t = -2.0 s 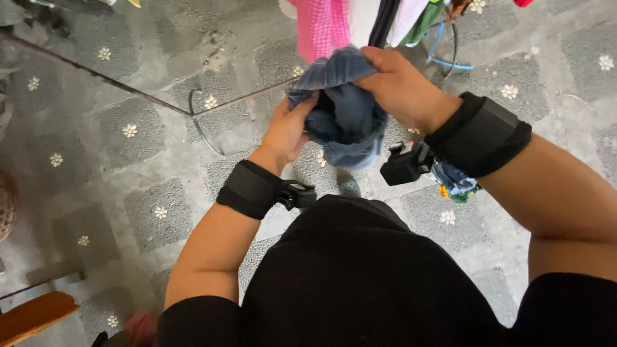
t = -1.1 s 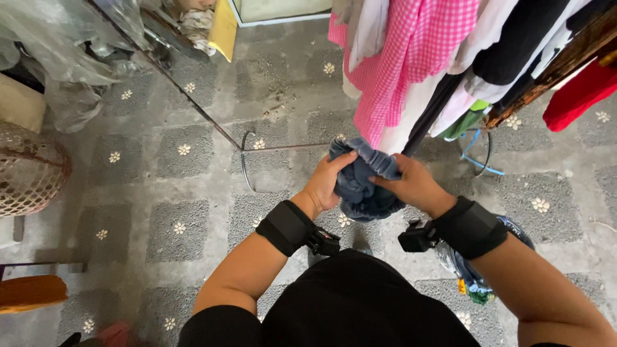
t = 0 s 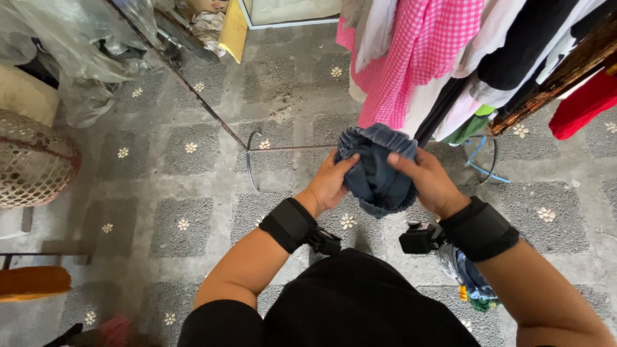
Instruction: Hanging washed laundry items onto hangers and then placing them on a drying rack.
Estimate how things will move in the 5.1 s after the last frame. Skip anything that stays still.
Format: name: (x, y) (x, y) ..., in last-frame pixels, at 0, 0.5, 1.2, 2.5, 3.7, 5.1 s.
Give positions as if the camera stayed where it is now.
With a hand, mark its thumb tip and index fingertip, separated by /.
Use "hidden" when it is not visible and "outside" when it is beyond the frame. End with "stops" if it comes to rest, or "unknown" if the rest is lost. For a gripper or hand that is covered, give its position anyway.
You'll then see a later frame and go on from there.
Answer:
blue-grey elastic-waist shorts: (378, 171) (374, 169) (389, 168) (379, 165) (398, 164) (416, 189)
left hand: (360, 154)/(356, 147) (364, 153)/(359, 145) (386, 192)/(379, 156) (371, 159)/(371, 148) (377, 174)/(376, 155) (370, 201)/(381, 199)
right hand: (383, 163)/(385, 153) (375, 189)/(385, 170) (402, 167)/(400, 156) (388, 185)/(385, 164) (418, 190)/(414, 174) (463, 184)/(443, 185)

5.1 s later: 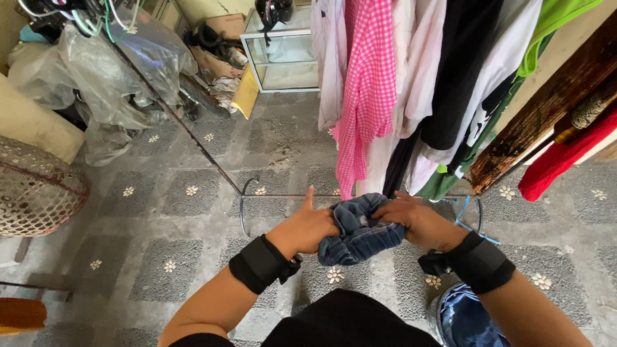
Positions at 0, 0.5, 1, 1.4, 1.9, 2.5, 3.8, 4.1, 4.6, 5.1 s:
blue-grey elastic-waist shorts: (360, 229) (357, 228) (355, 228) (355, 229) (356, 232) (357, 233) (348, 230) (343, 230) (337, 231) (333, 239)
left hand: (321, 238)/(332, 238) (316, 230)/(325, 227) (312, 232)/(320, 227) (313, 231)/(319, 229) (310, 243)/(321, 237) (309, 247)/(318, 241) (297, 233)/(308, 224) (294, 234)/(305, 224) (292, 228)/(303, 218) (285, 225)/(294, 218)
right hand: (398, 227)/(379, 226) (399, 228)/(380, 227) (397, 226)/(384, 226) (396, 229)/(386, 227) (401, 226)/(388, 226) (399, 223)/(387, 225) (405, 224)/(385, 219) (400, 230)/(385, 231) (395, 240)/(367, 238) (385, 264)/(377, 258)

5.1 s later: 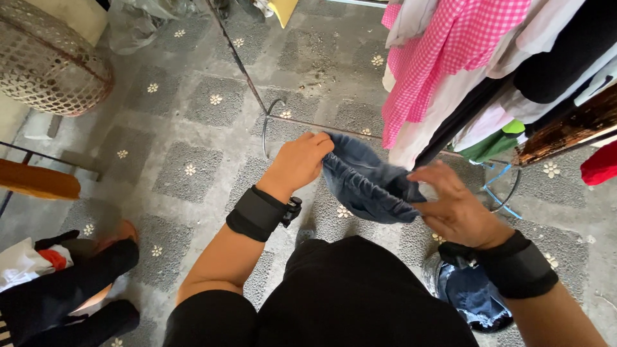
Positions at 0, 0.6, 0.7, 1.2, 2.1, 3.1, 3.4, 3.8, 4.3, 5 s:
blue-grey elastic-waist shorts: (367, 181) (376, 168) (367, 169) (353, 151) (344, 145) (399, 164) (375, 198) (386, 204) (461, 256) (531, 329)
left hand: (316, 158)/(328, 152) (327, 157)/(328, 145) (327, 154)/(325, 145) (314, 150)/(323, 130) (325, 145)/(326, 138) (364, 166)/(382, 147) (360, 204)/(392, 187) (364, 210)/(418, 184) (416, 277)/(494, 238) (484, 328)/(557, 309)
right hand: (421, 216)/(412, 209) (427, 194)/(425, 180) (421, 190)/(425, 184) (390, 171)/(393, 169) (356, 157)/(365, 134) (396, 193)/(443, 176) (348, 207)/(400, 175) (353, 216)/(409, 186) (438, 249)/(475, 246) (519, 311)/(552, 319)

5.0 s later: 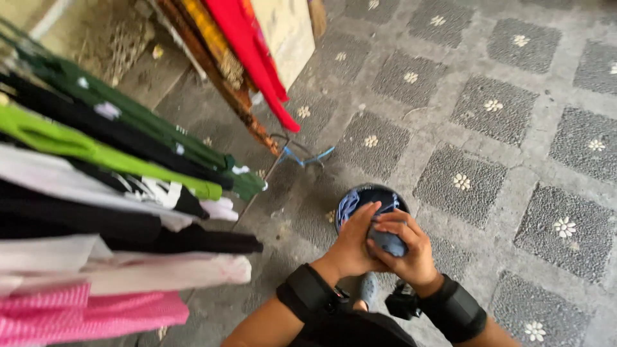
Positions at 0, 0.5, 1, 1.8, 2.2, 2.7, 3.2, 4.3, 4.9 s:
blue-grey elastic-waist shorts: (388, 239) (373, 212) (392, 197) (429, 203) (430, 221) (427, 236) (430, 237) (427, 247) (426, 213)
left hand: (386, 268)/(377, 207) (366, 169)/(380, 182) (399, 157)/(401, 173) (437, 195)/(411, 207) (466, 258)/(445, 259) (472, 289)/(449, 288) (463, 287)/(449, 289) (439, 290)/(430, 291) (443, 246)/(429, 251)
right hand: (370, 247)/(377, 228) (363, 231)/(359, 209) (385, 215)/(396, 198) (454, 191)/(437, 184) (458, 206)/(423, 200) (422, 226)/(418, 232) (420, 227)/(422, 235) (415, 229)/(421, 232) (436, 198)/(434, 204)

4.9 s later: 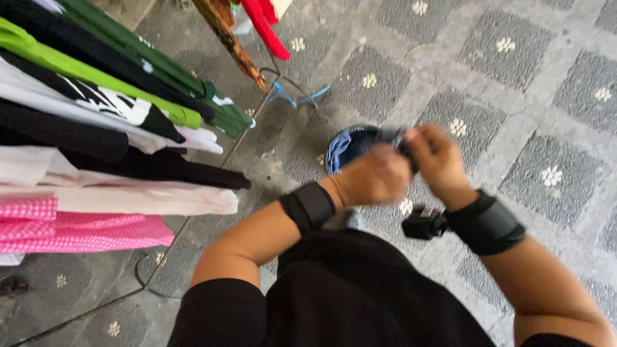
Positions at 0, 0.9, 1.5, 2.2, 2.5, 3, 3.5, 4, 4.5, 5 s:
blue-grey elastic-waist shorts: (397, 151) (363, 164) (360, 149) (358, 139) (353, 145) (354, 165) (353, 170) (360, 167) stops
left hand: (409, 183)/(395, 189) (380, 191)/(371, 141) (363, 171)/(353, 135) (368, 175)/(337, 120) (349, 155)/(336, 132) (351, 150)/(348, 133) (347, 139)/(344, 132) (350, 155)/(340, 143) (351, 158)/(352, 154) (351, 178)/(341, 152)
right hand: (410, 135)/(408, 141) (349, 159)/(363, 155) (353, 151)/(359, 141) (365, 147)/(386, 123) (375, 146)/(375, 130) (373, 143)/(364, 137) (368, 163)/(379, 146) (381, 156)/(381, 142) (364, 185)/(373, 166) (373, 160)/(369, 154)

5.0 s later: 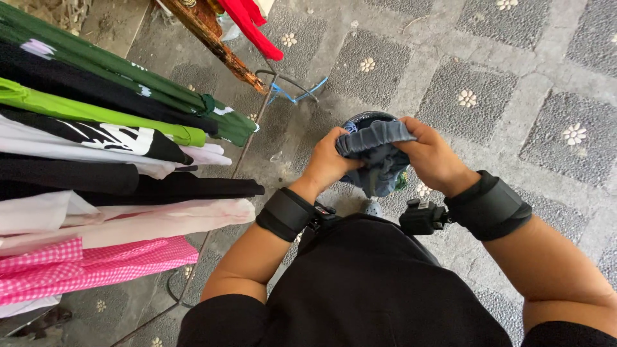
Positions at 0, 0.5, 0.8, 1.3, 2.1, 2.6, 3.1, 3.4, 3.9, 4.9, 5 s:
left hand: (368, 164)/(354, 140) (353, 145)/(356, 136) (367, 151)/(362, 133) (365, 154)/(361, 142) (374, 163)/(366, 135) (366, 150)/(363, 138) (367, 147)/(365, 133) (370, 146)/(371, 137) (349, 126)/(360, 131) (343, 117)/(349, 131) (329, 117)/(340, 127)
right hand: (390, 140)/(385, 135) (380, 164)/(388, 144) (387, 160)/(391, 148) (388, 143)/(386, 140) (397, 148)/(393, 130) (376, 175)/(389, 142) (387, 167)/(388, 137) (386, 163)/(383, 130) (393, 151)/(395, 125) (438, 122)/(437, 119) (458, 116)/(456, 111)

